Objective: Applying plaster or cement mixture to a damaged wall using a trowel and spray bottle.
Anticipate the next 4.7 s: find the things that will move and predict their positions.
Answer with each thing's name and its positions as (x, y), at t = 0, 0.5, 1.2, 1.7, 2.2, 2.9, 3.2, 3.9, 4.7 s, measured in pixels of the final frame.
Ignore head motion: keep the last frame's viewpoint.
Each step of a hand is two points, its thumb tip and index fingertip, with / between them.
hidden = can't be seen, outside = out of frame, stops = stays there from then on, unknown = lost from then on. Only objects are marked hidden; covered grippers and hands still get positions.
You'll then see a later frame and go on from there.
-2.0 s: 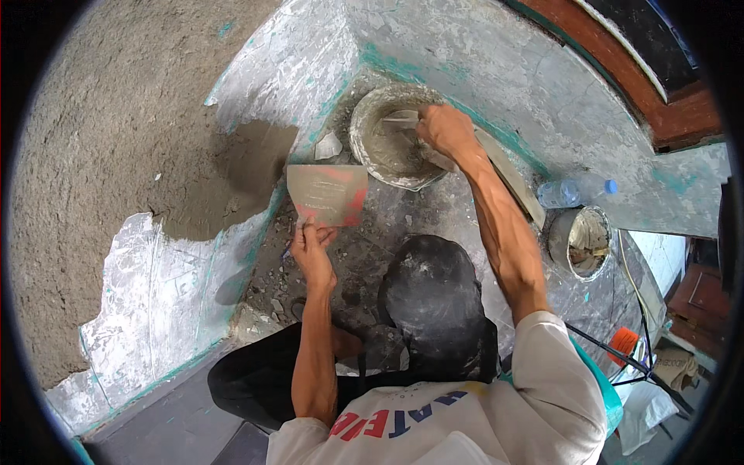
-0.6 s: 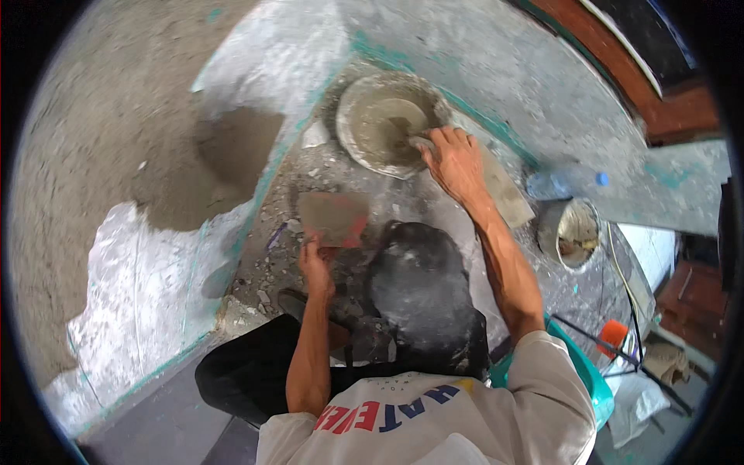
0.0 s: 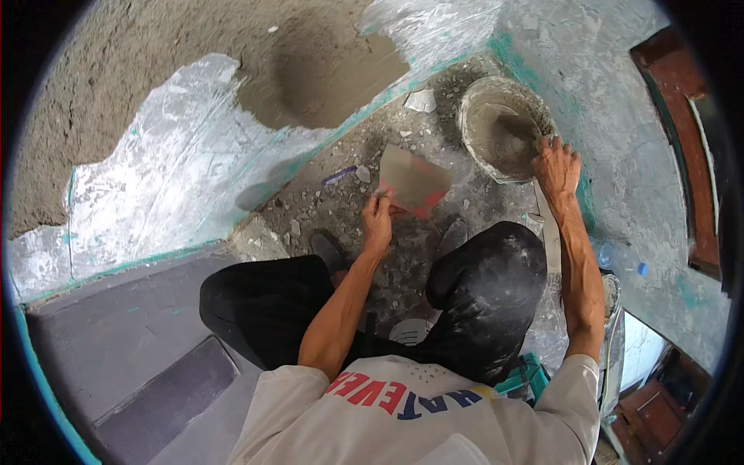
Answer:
wide red plastic scraper: (413, 181) (422, 168) (468, 145) (506, 143) (476, 134) (443, 106) (450, 84) (377, 140) (352, 115)
wooden-handled cement trowel: (532, 142) (513, 145) (540, 143) (555, 157) (545, 151) (537, 150) stops
left hand: (385, 193)/(392, 191) (401, 185)/(406, 184) (442, 151)/(441, 155) (480, 143)/(477, 145) (450, 143)/(446, 143) (438, 138)/(434, 139) (435, 216)/(424, 184) (385, 327)/(389, 309) (383, 323)/(390, 301)
right hand: (542, 157)/(544, 147) (523, 159)/(532, 148) (563, 178)/(570, 176) (570, 191)/(582, 181) (559, 182)/(573, 178) (473, 135)/(469, 136) (494, 97)/(480, 93) (400, 148)/(397, 138) (369, 110)/(364, 106)

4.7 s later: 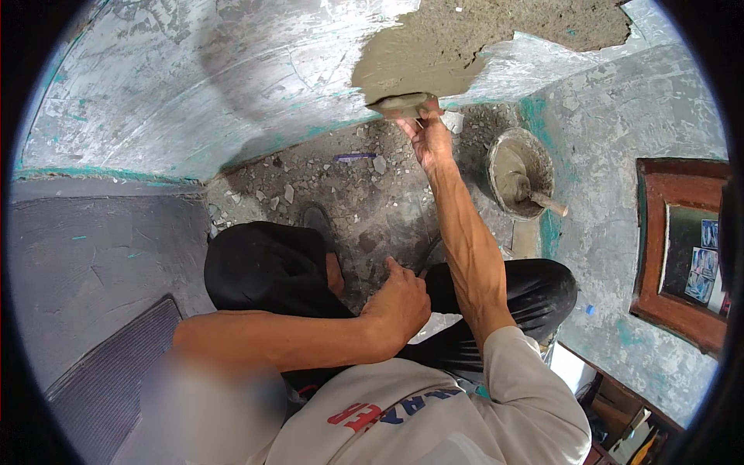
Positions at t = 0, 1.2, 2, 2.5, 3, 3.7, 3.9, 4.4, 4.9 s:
wide red plastic scraper: (403, 106) (426, 41) (400, 122) (392, 108) (443, 120) (449, 109) (453, 118) (422, 86) (441, 128)
left hand: (401, 312)/(408, 292) (400, 299)/(405, 283) (396, 305)/(401, 285) (396, 301)/(399, 284) (394, 297)/(399, 280) (391, 306)/(403, 282) stops
right hand: (425, 109)/(417, 103) (477, 59)/(463, 58) (416, 131)/(410, 127) (414, 123)/(410, 118) (462, 137)/(457, 133) (468, 126)/(463, 123) (473, 134)/(466, 130) (444, 77)/(439, 78) (462, 136)/(457, 133)

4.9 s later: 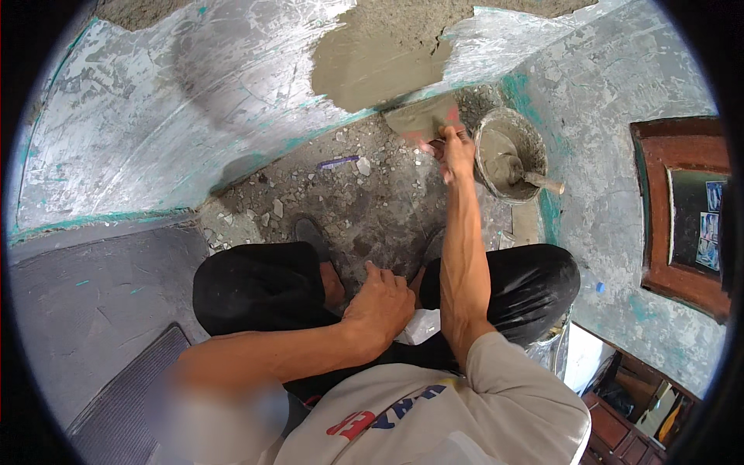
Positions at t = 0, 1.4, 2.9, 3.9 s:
wide red plastic scraper: (422, 120) (378, 107) (316, 118) (384, 98)
left hand: (387, 312)/(395, 288) (382, 327)/(378, 310) (375, 340)/(379, 322) (377, 323)/(375, 304)
right hand: (444, 125)/(440, 122) (377, 129)/(372, 129) (320, 156)/(330, 145) (421, 117)/(418, 107)

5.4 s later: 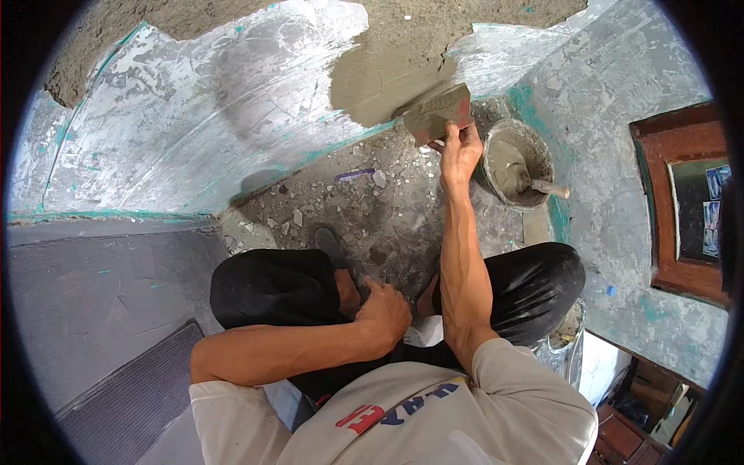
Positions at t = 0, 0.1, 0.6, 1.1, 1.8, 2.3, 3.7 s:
wide red plastic scraper: (437, 114) (430, 105) (367, 137) (364, 117) (423, 110) (355, 128) (312, 78)
left hand: (388, 323)/(390, 307) (389, 326)/(389, 309) (385, 335)/(381, 320) (388, 331)/(384, 315) (391, 327)/(388, 311) (386, 329)/(381, 315) (393, 334)/(397, 319)
right hand: (451, 122)/(451, 114) (437, 115)/(439, 109) (368, 163)/(376, 155) (363, 137)/(368, 127) (425, 119)/(421, 117) (372, 148)/(371, 140) (297, 131)/(307, 107)

